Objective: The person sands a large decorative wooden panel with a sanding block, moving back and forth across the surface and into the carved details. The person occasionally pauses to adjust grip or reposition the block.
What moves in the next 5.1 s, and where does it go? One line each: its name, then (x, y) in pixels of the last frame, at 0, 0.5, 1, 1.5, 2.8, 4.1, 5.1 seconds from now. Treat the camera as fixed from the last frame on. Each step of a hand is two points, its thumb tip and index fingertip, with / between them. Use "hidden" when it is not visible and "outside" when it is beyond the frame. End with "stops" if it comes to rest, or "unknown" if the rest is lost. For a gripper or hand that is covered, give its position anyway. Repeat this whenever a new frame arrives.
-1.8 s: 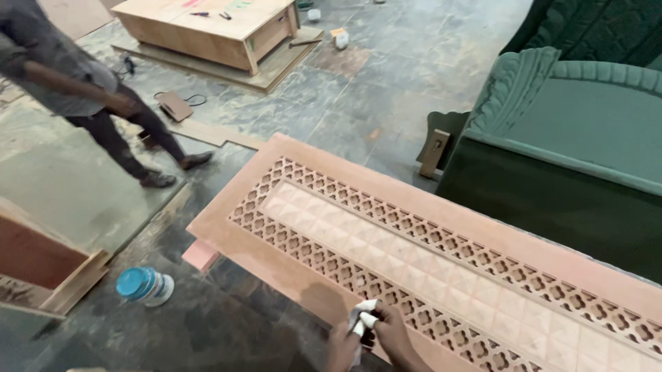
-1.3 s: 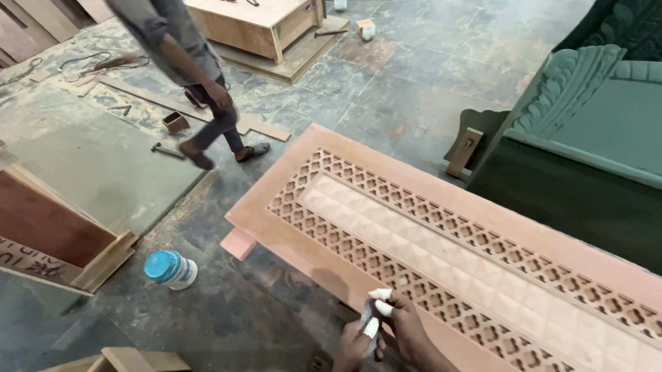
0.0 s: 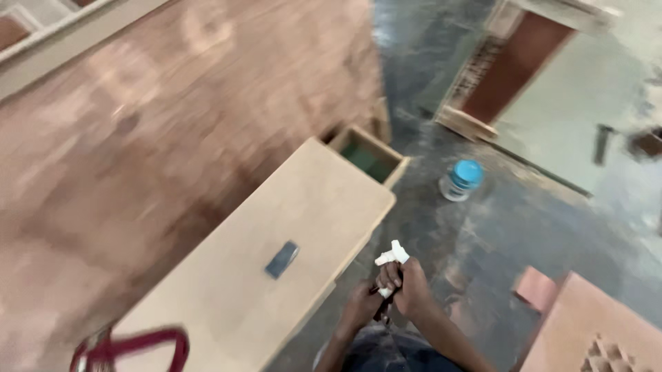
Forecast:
dark sanding block: (281, 259) (281, 259) (275, 270) (390, 272) outside outside outside
left hand: (387, 291)/(386, 306) (268, 330)/(265, 323) (281, 277)/(260, 267) (382, 276)/(381, 270) outside outside outside
right hand: (400, 253)/(384, 268) (349, 269)/(339, 267) (425, 282)/(414, 278) (450, 327)/(445, 318) outside outside outside

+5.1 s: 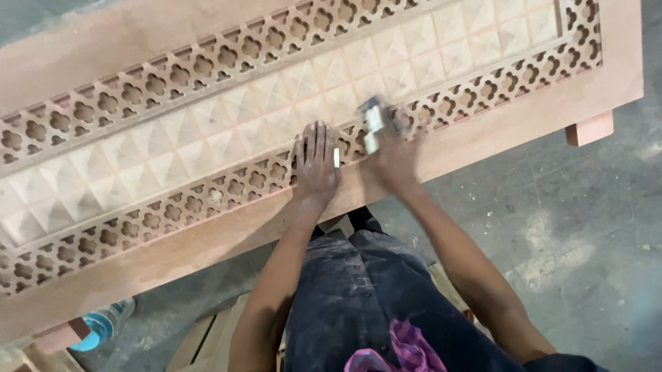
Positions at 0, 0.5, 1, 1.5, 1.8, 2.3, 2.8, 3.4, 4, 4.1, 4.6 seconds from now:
dark sanding block: (376, 116) (377, 111) (402, 98) (435, 89) (446, 86) (261, 144) (158, 164) (217, 155) (206, 154) (179, 171) (179, 162)
left hand: (333, 156)/(329, 126) (344, 154)/(336, 124) (358, 148)/(342, 120) (355, 148)/(345, 122) (352, 148)/(344, 119) (244, 175)/(224, 150) (150, 205)/(137, 178) (112, 221)/(96, 193) (115, 220)/(98, 192) stops
right hand: (368, 148)/(367, 125) (372, 139)/(376, 107) (380, 131)/(387, 105) (405, 118)/(423, 93) (412, 114)/(428, 97) (259, 180)/(259, 151) (175, 204)/(180, 171) (192, 182)/(213, 159) (180, 194)/(196, 164) (170, 199)/(184, 163) (156, 200)/(173, 177)

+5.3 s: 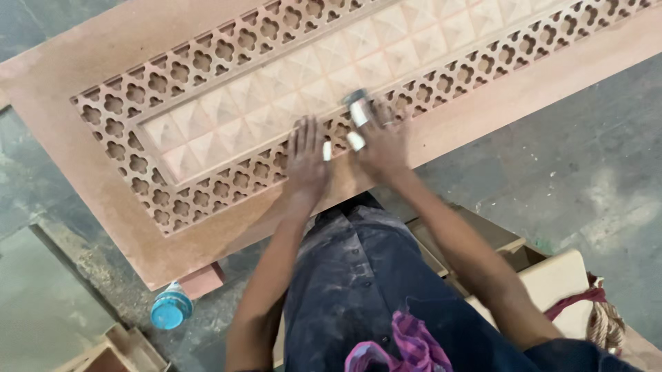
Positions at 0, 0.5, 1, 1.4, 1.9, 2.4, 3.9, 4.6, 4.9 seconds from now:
dark sanding block: (358, 104) (361, 99) (280, 129) (284, 141) (262, 146) (268, 133) (242, 153) (259, 146) (258, 150)
left hand: (328, 149)/(316, 119) (273, 174)/(260, 144) (257, 179)/(241, 151) (221, 187)/(211, 162) (219, 186)/(207, 159) (228, 197)/(213, 171) (192, 215)/(183, 190) (188, 220)/(174, 196) (189, 223)/(175, 196)
right hand: (354, 144)/(355, 119) (335, 141)/(342, 114) (273, 154)/(289, 120) (276, 160)/(292, 132) (251, 170)/(261, 139) (248, 171)/(267, 145) (240, 189)/(250, 157) (227, 182)/(249, 161) (229, 188)/(248, 159)

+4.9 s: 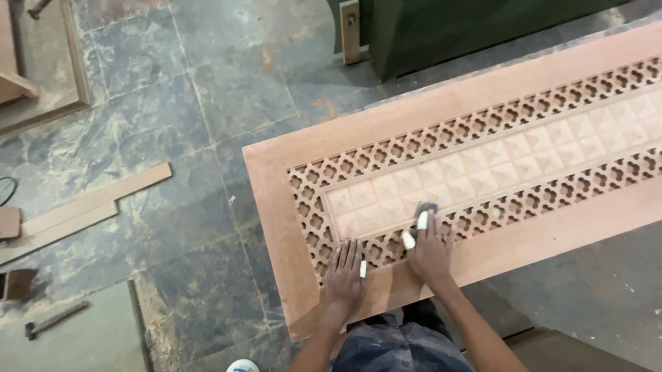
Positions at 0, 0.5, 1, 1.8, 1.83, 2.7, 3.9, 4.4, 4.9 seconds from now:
dark sanding block: (426, 214) (424, 216) (394, 217) (410, 224) (395, 228) (374, 225) (352, 234) (342, 202) (350, 231)
left hand: (359, 271)/(357, 243) (359, 268)/(356, 242) (361, 266)/(347, 242) (355, 267)/(346, 241) (355, 268)/(346, 242) (342, 260)/(329, 242) stops
right hand: (394, 245)/(413, 222) (395, 247)/(406, 229) (389, 251)/(400, 225) (389, 253)/(404, 234) (384, 257)/(397, 234) (369, 254)/(378, 226) (352, 256)/(348, 233) (339, 230)/(338, 205) (356, 269)/(350, 240)

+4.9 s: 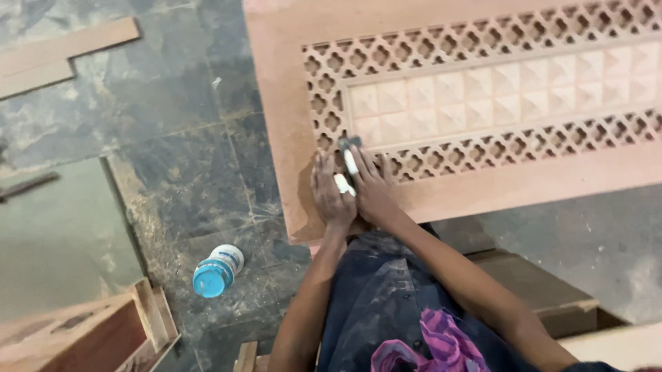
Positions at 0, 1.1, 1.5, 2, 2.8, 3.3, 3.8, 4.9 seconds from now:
dark sanding block: (351, 149) (374, 146) (373, 141) (379, 63) (305, 47) (307, 55) (308, 44) (335, 101)
left hand: (342, 180)/(330, 155) (341, 177)/(333, 157) (339, 162)/(324, 141) (338, 137)/(317, 117) (339, 123)/(319, 104) (332, 125)/(314, 107) (325, 127)/(308, 109) (357, 124)/(344, 110)
right hand: (350, 192)/(349, 160) (385, 174)/(382, 158) (382, 166)/(378, 150) (400, 94)/(387, 74) (320, 84)/(319, 52) (311, 84)/(306, 55) (318, 96)/(315, 66) (383, 111)/(378, 97)

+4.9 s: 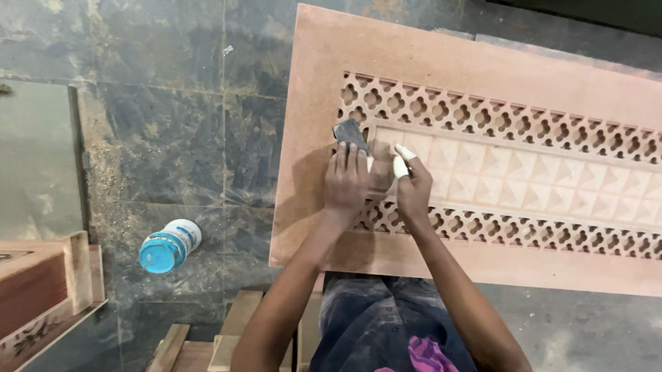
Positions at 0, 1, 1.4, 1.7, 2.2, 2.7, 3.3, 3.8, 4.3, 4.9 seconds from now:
dark sanding block: (351, 135) (342, 151) (327, 92) (329, 101) (332, 93) (330, 70) (339, 109) (349, 113) (341, 147) (332, 187)
left hand: (365, 164)/(357, 147) (341, 165)/(350, 159) (318, 150)/(300, 125) (330, 155)/(313, 131) (327, 144)/(308, 121) (329, 148)/(310, 120) (322, 142)/(312, 117) (319, 151)/(308, 123) (314, 146)/(305, 117) (317, 152)/(305, 127)
right hand: (395, 161)/(393, 145) (366, 181)/(347, 158) (353, 121)/(330, 95) (351, 135)/(336, 119) (354, 119)/(337, 106) (331, 129)/(335, 93) (334, 138)/(335, 105) (326, 142)/(340, 114) (325, 156)/(335, 123) (327, 203)/(330, 176)

